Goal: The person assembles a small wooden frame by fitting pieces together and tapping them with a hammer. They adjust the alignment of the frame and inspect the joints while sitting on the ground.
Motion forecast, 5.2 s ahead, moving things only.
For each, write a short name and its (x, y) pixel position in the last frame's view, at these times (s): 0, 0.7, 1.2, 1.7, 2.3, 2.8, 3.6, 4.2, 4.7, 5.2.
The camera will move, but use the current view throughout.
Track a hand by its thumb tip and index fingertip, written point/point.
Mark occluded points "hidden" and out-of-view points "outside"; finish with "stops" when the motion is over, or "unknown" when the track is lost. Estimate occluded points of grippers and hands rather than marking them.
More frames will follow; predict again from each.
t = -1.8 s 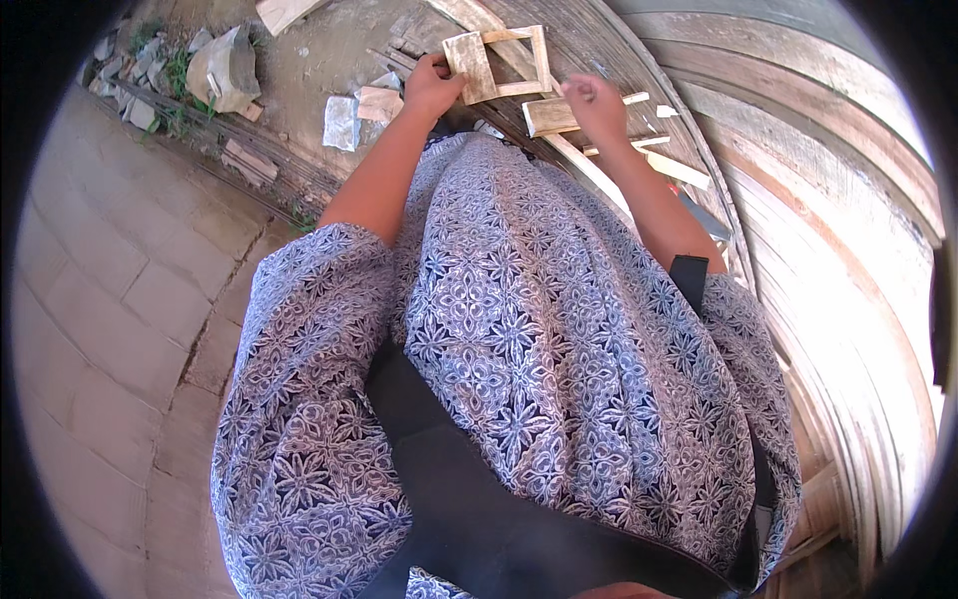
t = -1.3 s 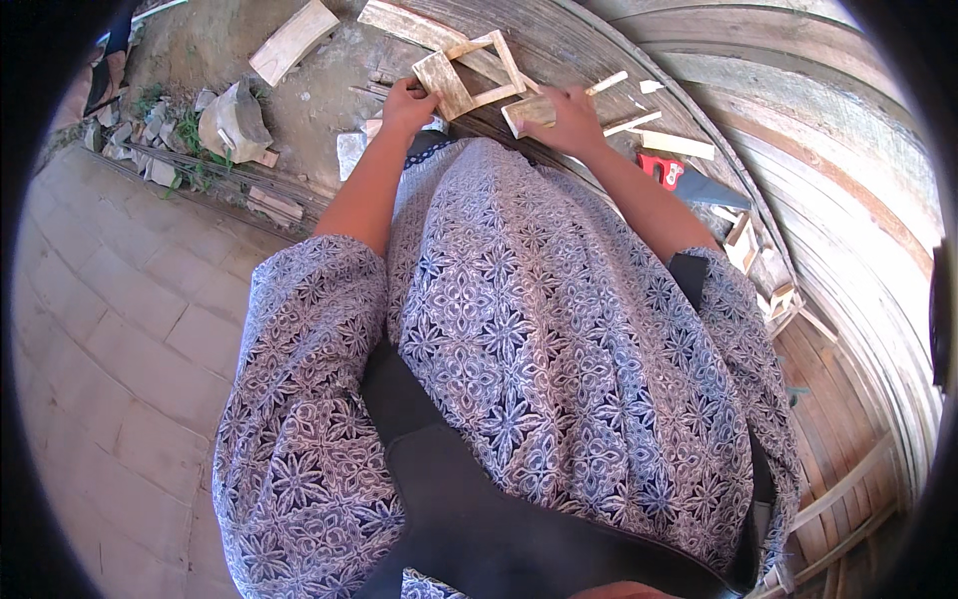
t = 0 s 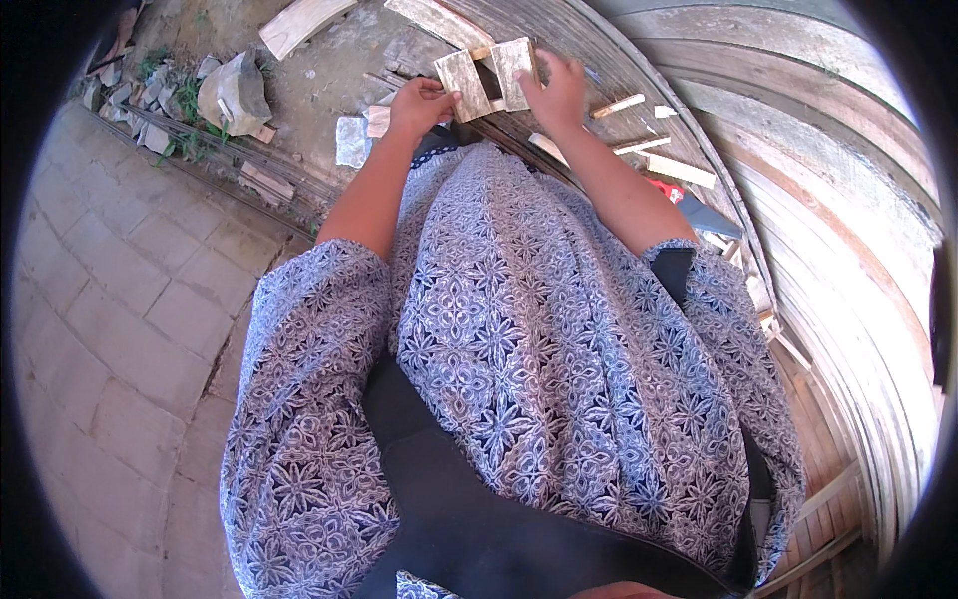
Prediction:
small wooden frame: (488, 79) (480, 79) (477, 75) (484, 95) (499, 114) (504, 113) (500, 110) (497, 120) stops
short flat wooden board: (463, 85) (454, 88) (454, 86) (463, 107) (477, 124) (481, 123) (477, 120) (472, 128) stops
short flat wooden board: (516, 73) (505, 67) (504, 62) (508, 83) (524, 101) (531, 100) (527, 98) (525, 115) stops
left hand: (461, 96)/(443, 88) (452, 100)/(432, 93) (451, 98)/(430, 90) (457, 118)/(437, 111) (471, 139)/(455, 128) (478, 135)/(463, 124) (471, 135)/(458, 120) (418, 84)/(407, 85) (409, 39)/(399, 34) (409, 45)/(384, 23)
right hand: (517, 76)/(539, 51) (496, 88)/(528, 57) (492, 85)/(527, 51) (496, 104)/(527, 70) (509, 121)/(541, 92) (516, 119)/(548, 92) (512, 118)/(546, 88) (571, 218)/(572, 217) (521, 284)/(512, 281) (505, 169)/(506, 168)

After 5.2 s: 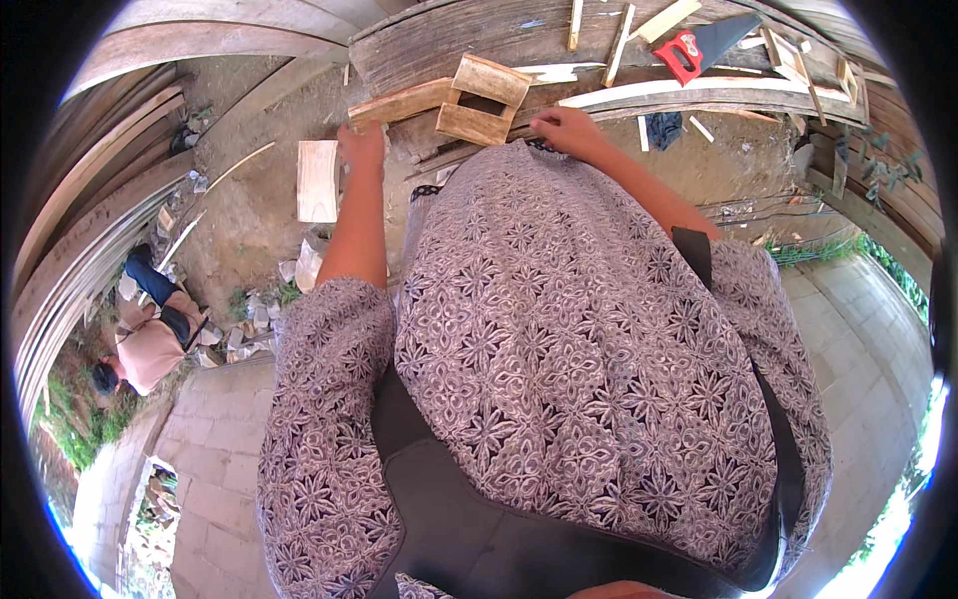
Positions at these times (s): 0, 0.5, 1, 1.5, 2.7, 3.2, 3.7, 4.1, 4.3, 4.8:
left hand: (375, 119)/(345, 124) (501, 153)/(436, 113) (505, 148)/(440, 110) (499, 143)/(438, 107) (492, 147)/(426, 110) (491, 147)/(426, 112) (498, 144)/(431, 109) stops
right hand: (532, 125)/(537, 122) (510, 110)/(510, 67) (512, 104)/(505, 65) (506, 102)/(499, 61) (498, 94)/(498, 62) (505, 100)/(518, 52) (500, 103)/(505, 64) stops

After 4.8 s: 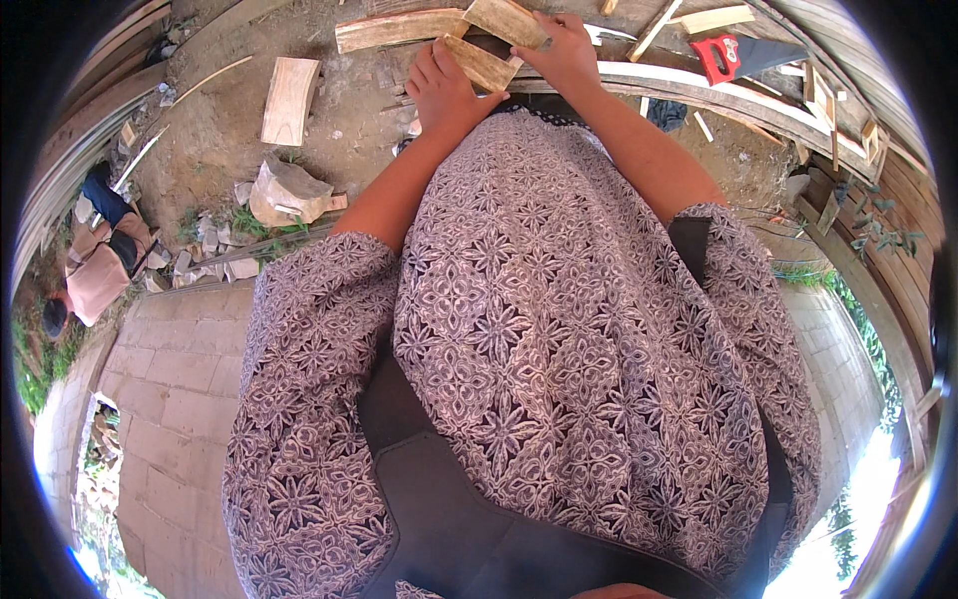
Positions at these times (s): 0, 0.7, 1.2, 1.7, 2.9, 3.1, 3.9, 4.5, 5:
small wooden frame: (491, 43) (477, 48) (446, 68) (446, 68) (446, 68) (446, 68) (446, 68) (446, 68) (522, 59)
short flat wooden board: (479, 63) (473, 65) (470, 63) (467, 54) (440, 74) (440, 74) (495, 72) (498, 73) (499, 79)
short flat wooden board: (504, 21) (490, 24) (463, 49) (463, 49) (463, 49) (463, 49) (463, 49) (463, 49) (542, 40)
left hand: (502, 93)/(441, 41) (496, 99)/(423, 47) (484, 103)/(459, 92) (485, 93)/(462, 86) (418, 169)/(420, 157) (404, 100)/(395, 88) (471, 61)/(464, 50) (404, 35)/(363, 26) (478, 39)/(479, 53)
right hand: (514, 50)/(535, 12) (506, 54)/(528, 11) (501, 93)/(486, 64) (495, 91)/(476, 59) (655, 161)/(661, 167) (653, 185)/(657, 193) (626, 223)/(626, 232) (596, 114)/(604, 110) (539, 79)/(532, 75)

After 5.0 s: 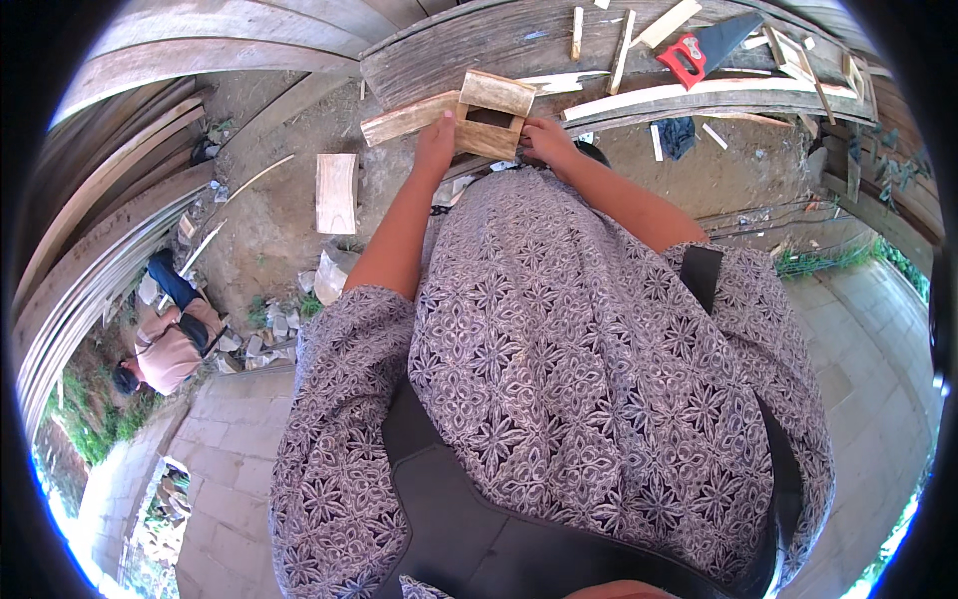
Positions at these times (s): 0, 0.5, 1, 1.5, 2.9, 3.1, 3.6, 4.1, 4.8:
small wooden frame: (489, 117) (491, 117) (506, 111) (514, 120) (462, 104) stops
short flat wooden board: (485, 141) (484, 141) (504, 137) (510, 148) (461, 131) stops
short flat wooden board: (497, 93) (495, 91) (511, 84) (518, 92) hidden hidden (464, 77) stops
long wooden plank with splintered end: (434, 109) (434, 109) (449, 100) (431, 59) (483, 58) (526, 74) (542, 112) (522, 103) (508, 84)
left hand: (449, 111)/(458, 123) (441, 112)/(452, 124) (369, 118)/(354, 131) (320, 77)/(323, 80) (344, 45)/(359, 42) (396, 52)/(421, 46) (451, 109)/(447, 104) (442, 107)/(436, 99) (422, 89)/(415, 81)
right hand: (520, 127)/(513, 125) (518, 119)/(522, 124) (542, 117)/(546, 118) (554, 127)/(557, 128) (618, 87)/(632, 75) (649, 120)/(661, 118) (640, 131)/(659, 130) (611, 111)/(630, 109) (601, 92)/(619, 92)

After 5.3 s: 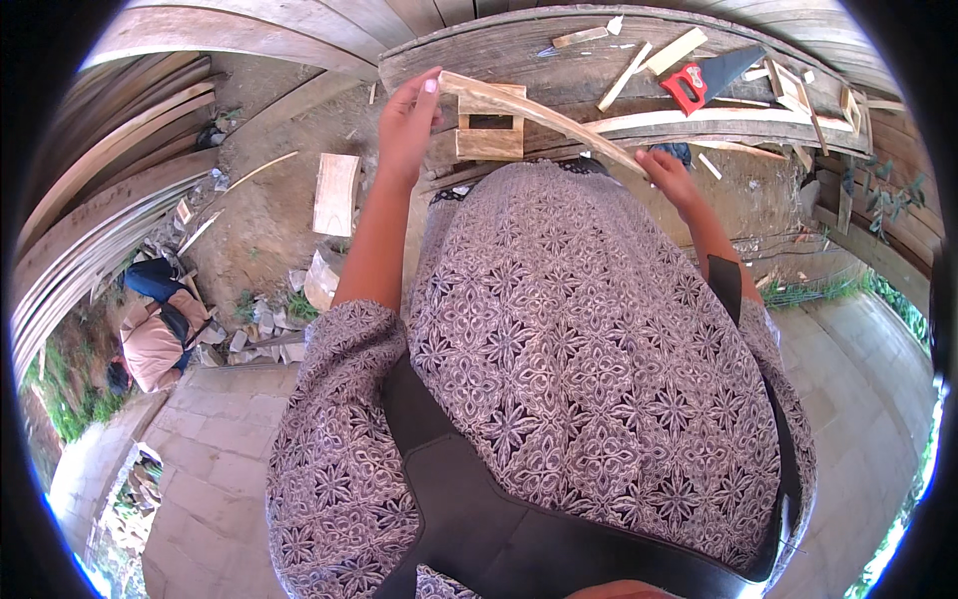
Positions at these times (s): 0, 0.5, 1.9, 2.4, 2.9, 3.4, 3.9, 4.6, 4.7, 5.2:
long wooden plank with splintered end: (542, 115) (564, 111) (601, 57) stops
small metal nails: (545, 52) (545, 52) hidden hidden hidden hidden (407, 91) (416, 312) (430, 322) (434, 334)
left hand: (441, 89)/(439, 75) (443, 114)/(432, 95) (454, 107)/(442, 92) (456, 89)/(451, 82) (459, 87)/(459, 79) (454, 85)/(452, 77) (409, 101)/(407, 94) (424, 298)/(430, 302) (432, 309)/(450, 314) (432, 323)/(437, 328)
right hand: (637, 153)/(640, 172) (646, 157)/(650, 175) (697, 153)/(700, 149) (722, 269)/(717, 271) (719, 243)/(712, 244) (716, 243)/(710, 246) (699, 209)/(694, 213) (464, 121)/(474, 122) (459, 125)/(468, 129) (506, 136)/(517, 147)

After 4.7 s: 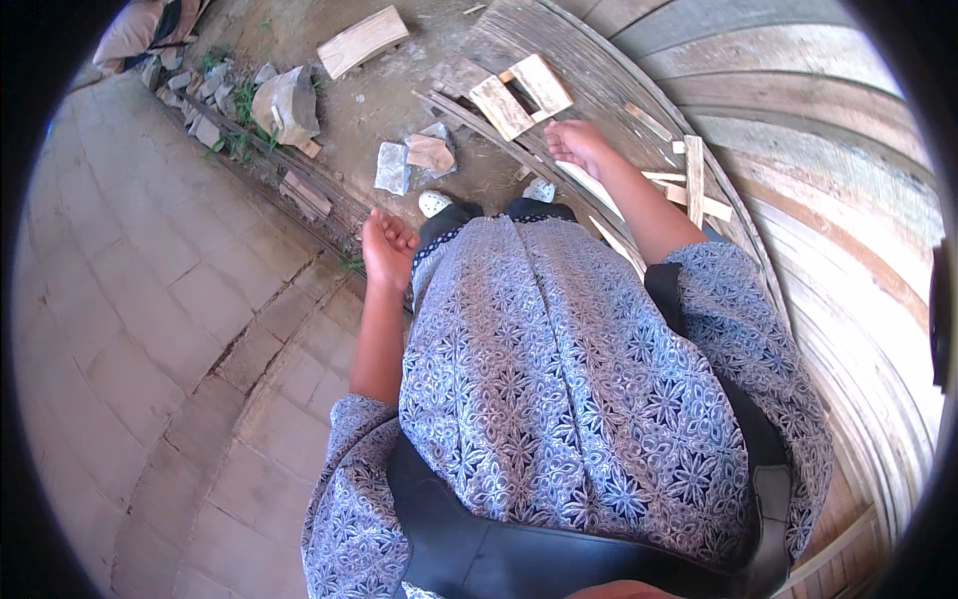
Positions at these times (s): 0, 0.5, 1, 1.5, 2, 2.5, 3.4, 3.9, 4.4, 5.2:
hammer with wooden handle: (734, 352) (734, 352) (734, 352) (734, 352) (734, 352) (734, 352) (734, 352) (734, 352) (476, 505) (469, 544)
small metal nails: (376, 216) (362, 231) hidden hidden hidden hidden hidden hidden hidden hidden
left hand: (378, 210)/(386, 229) (357, 223)/(360, 230) (316, 257)/(313, 252) (406, 301)/(403, 296) (470, 383)/(467, 379) (552, 406)/(553, 402) (577, 423)/(582, 421) (578, 399)/(589, 393) (582, 383)/(612, 390) (570, 386)/(600, 394)
right hand: (550, 124)/(548, 133) (571, 165)/(566, 178) (554, 186)/(548, 195) (567, 39)/(580, 52) (468, 208)/(485, 199) (427, 250)/(427, 229) (443, 356)/(443, 352) (437, 466)/(432, 463) (465, 503)/(465, 509) (472, 534)/(468, 529)

